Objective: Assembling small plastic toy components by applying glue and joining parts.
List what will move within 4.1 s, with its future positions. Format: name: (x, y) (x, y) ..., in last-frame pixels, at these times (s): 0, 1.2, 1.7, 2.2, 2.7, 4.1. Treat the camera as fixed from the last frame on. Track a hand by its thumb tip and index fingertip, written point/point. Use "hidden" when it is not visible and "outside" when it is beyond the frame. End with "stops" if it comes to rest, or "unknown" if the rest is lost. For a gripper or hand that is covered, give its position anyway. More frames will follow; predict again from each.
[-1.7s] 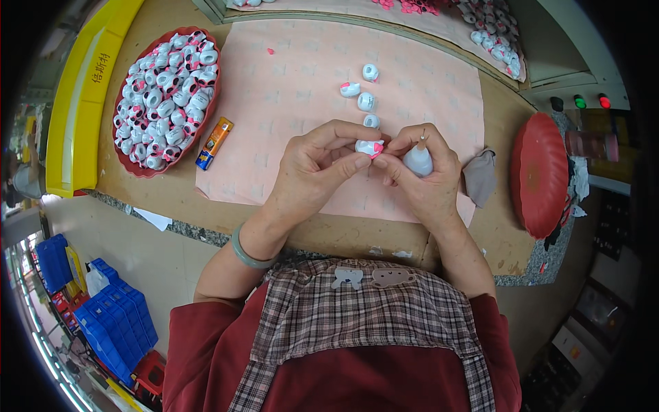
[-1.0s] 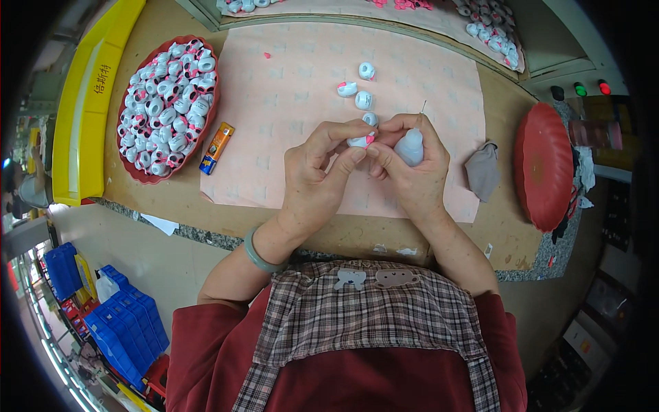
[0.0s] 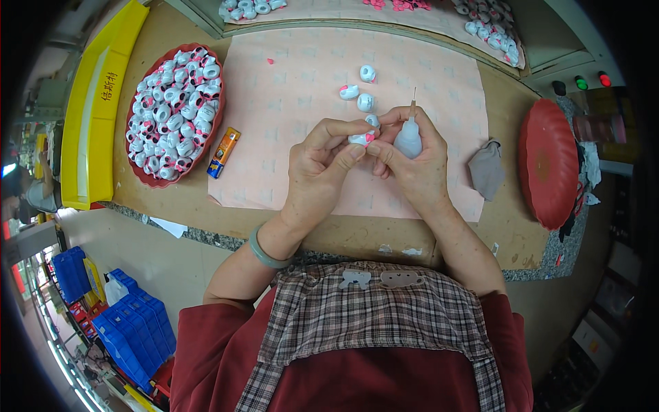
translucent needle-tip glue bottle: (409, 138) (414, 143) (414, 139) (416, 132) (424, 142) (447, 135)
white toy cat head with pink bow: (361, 138) (370, 140) (372, 134) (347, 131) (274, 139) hidden
left hand: (360, 148)/(364, 128) (369, 150)/(373, 119) (369, 147)/(375, 123) (340, 143)/(348, 112) (272, 154)/(268, 121) (334, 94)/(337, 79)
right hand: (371, 144)/(384, 125) (379, 145)/(382, 122) (379, 137)/(384, 121) (385, 128)/(382, 112) (397, 139)/(392, 124) (445, 128)/(439, 106)

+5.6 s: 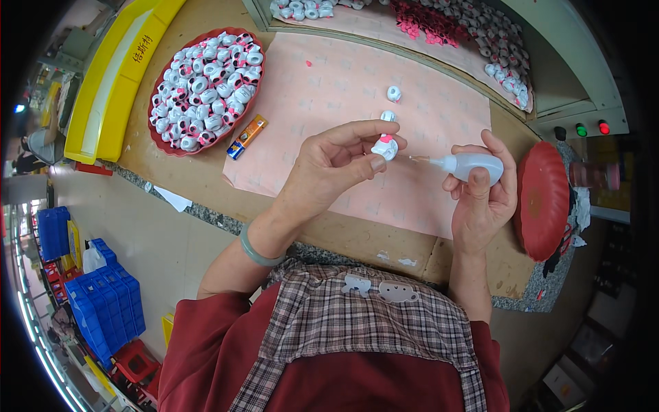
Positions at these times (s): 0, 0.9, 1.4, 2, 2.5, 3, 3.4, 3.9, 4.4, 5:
translucent needle-tip glue bottle: (472, 167) (468, 176) (467, 177) (462, 176) (465, 179) (468, 178) (469, 178) (466, 179) (462, 173) (462, 133)
left hand: (385, 159)/(392, 124) (382, 160)/(392, 134) (379, 157)/(389, 135) (378, 156)/(389, 135) (374, 155)/(390, 138) (371, 151)/(391, 137) (370, 152)/(392, 139) (366, 145)/(386, 131) (372, 148)/(392, 136) (368, 140)/(385, 127)
right hand: (481, 166)/(484, 131) (470, 179)/(485, 142) (468, 178)/(484, 143) (464, 176)/(477, 143) (467, 183)/(481, 146) (471, 180)/(484, 145) (472, 181)/(484, 144) (469, 180)/(483, 146) (463, 174)/(475, 142) (451, 134)/(458, 120)

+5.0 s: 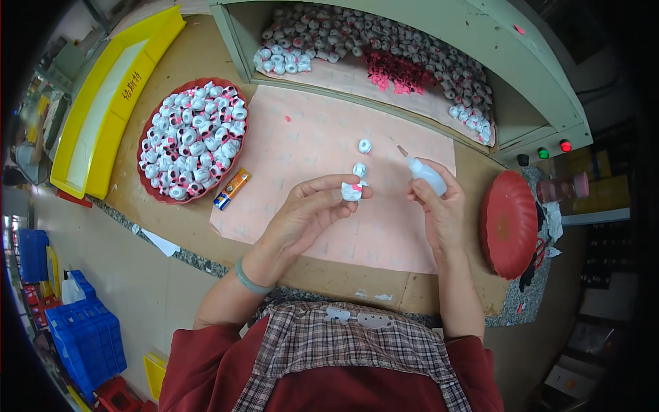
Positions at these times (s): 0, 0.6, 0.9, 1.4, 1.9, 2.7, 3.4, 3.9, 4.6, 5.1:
translucent needle-tip glue bottle: (427, 177) (415, 91) (409, 91) (413, 94) (414, 97) (423, 189) (410, 204) (407, 205) (398, 213) (395, 212)
white toy cat head with pink bow: (351, 192) (353, 196) hidden hidden hidden (357, 195) (358, 198) (362, 200) (359, 201) (358, 206)
tiny pink toy sunglasses: hidden hidden hidden hidden hidden (392, 185) (372, 207) (366, 207) (363, 207) hidden
right hand: (417, 179)/(423, 165) (406, 94)/(410, 89) (401, 95)/(404, 90) (405, 108)/(405, 98) (403, 103)/(401, 93) (395, 189)/(394, 177) (381, 208)/(386, 200) (375, 210)/(384, 202) (365, 210)/(379, 202) (362, 213)/(376, 201)

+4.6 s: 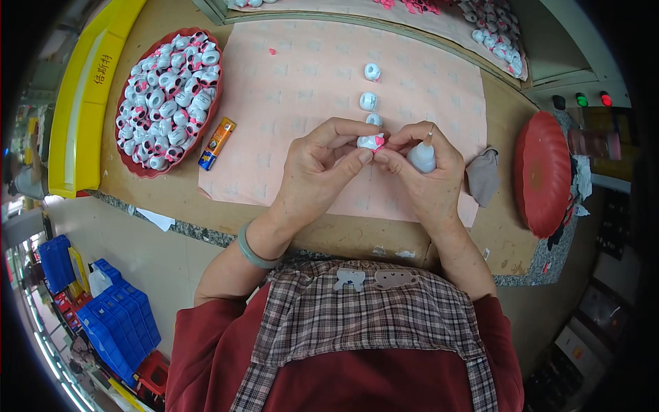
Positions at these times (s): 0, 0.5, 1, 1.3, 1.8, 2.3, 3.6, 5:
translucent needle-tip glue bottle: (421, 157) (417, 155) (409, 146) (407, 144) (412, 143) (424, 136) stops
white toy cat head with pink bow: (370, 142) (369, 148) (364, 141) (362, 138) (365, 138) (370, 133) (367, 130) (257, 104)
tiny pink toy sunglasses: (376, 150) hidden hidden hidden hidden (371, 140) (363, 137) hidden
left hand: (370, 152)/(374, 130) (368, 157)/(374, 137) (366, 148)/(368, 130) (366, 145)/(367, 127) (360, 143)/(366, 126) (354, 133)/(374, 114) (361, 142)/(371, 111) (261, 118)/(260, 91)
right hand: (378, 153)/(396, 143) (375, 156)/(392, 141) (370, 149)/(383, 133) (367, 146)/(380, 129) (374, 146)/(385, 134) (395, 134)/(391, 126) stops

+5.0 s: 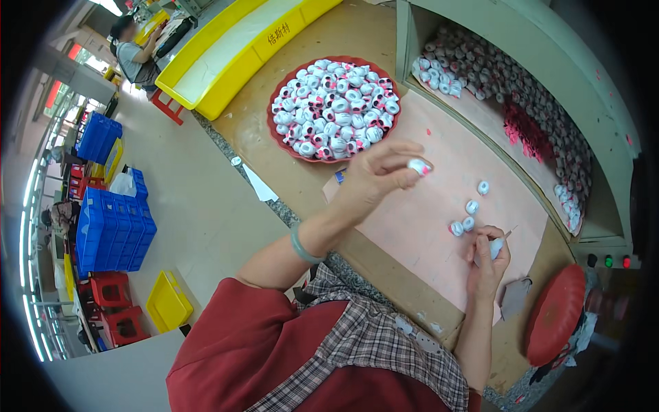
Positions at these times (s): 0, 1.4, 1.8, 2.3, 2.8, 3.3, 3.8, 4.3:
translucent needle-tip glue bottle: (493, 248) (504, 247) (508, 248) (530, 258) (520, 273) (516, 272) stops
white toy cat head with pink bow: (456, 229) (459, 230) (454, 226) (469, 232) (468, 232) (469, 234) hidden hidden
left hand: (417, 178)/(425, 160) (451, 230)/(465, 224) (455, 238)/(467, 219) (464, 230)/(476, 219) stops
right hand: (481, 236)/(480, 232) (511, 238)/(513, 224) (519, 241)/(518, 227) (528, 257)/(539, 239) (518, 279)/(541, 254) (514, 274)/(533, 254) stops

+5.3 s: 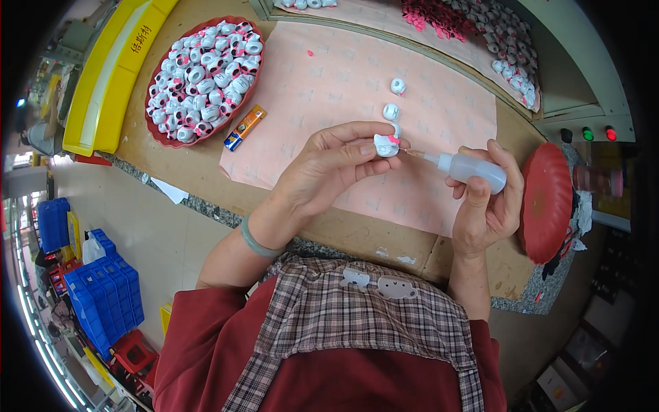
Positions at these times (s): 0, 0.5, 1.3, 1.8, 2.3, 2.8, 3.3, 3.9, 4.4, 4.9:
translucent needle-tip glue bottle: (475, 171) (471, 171) (466, 171) (469, 162) (462, 122) (468, 41) (458, 38) (459, 87) (456, 130) (456, 141)
white toy cat head with pink bow: (386, 145) (384, 144) (382, 142) (383, 141) (378, 128) (378, 136) (380, 135) (373, 127) (375, 128) hidden
tiny pink toy sunglasses: hidden hidden hidden hidden hidden hidden hidden (427, 92) (439, 123) (429, 137)

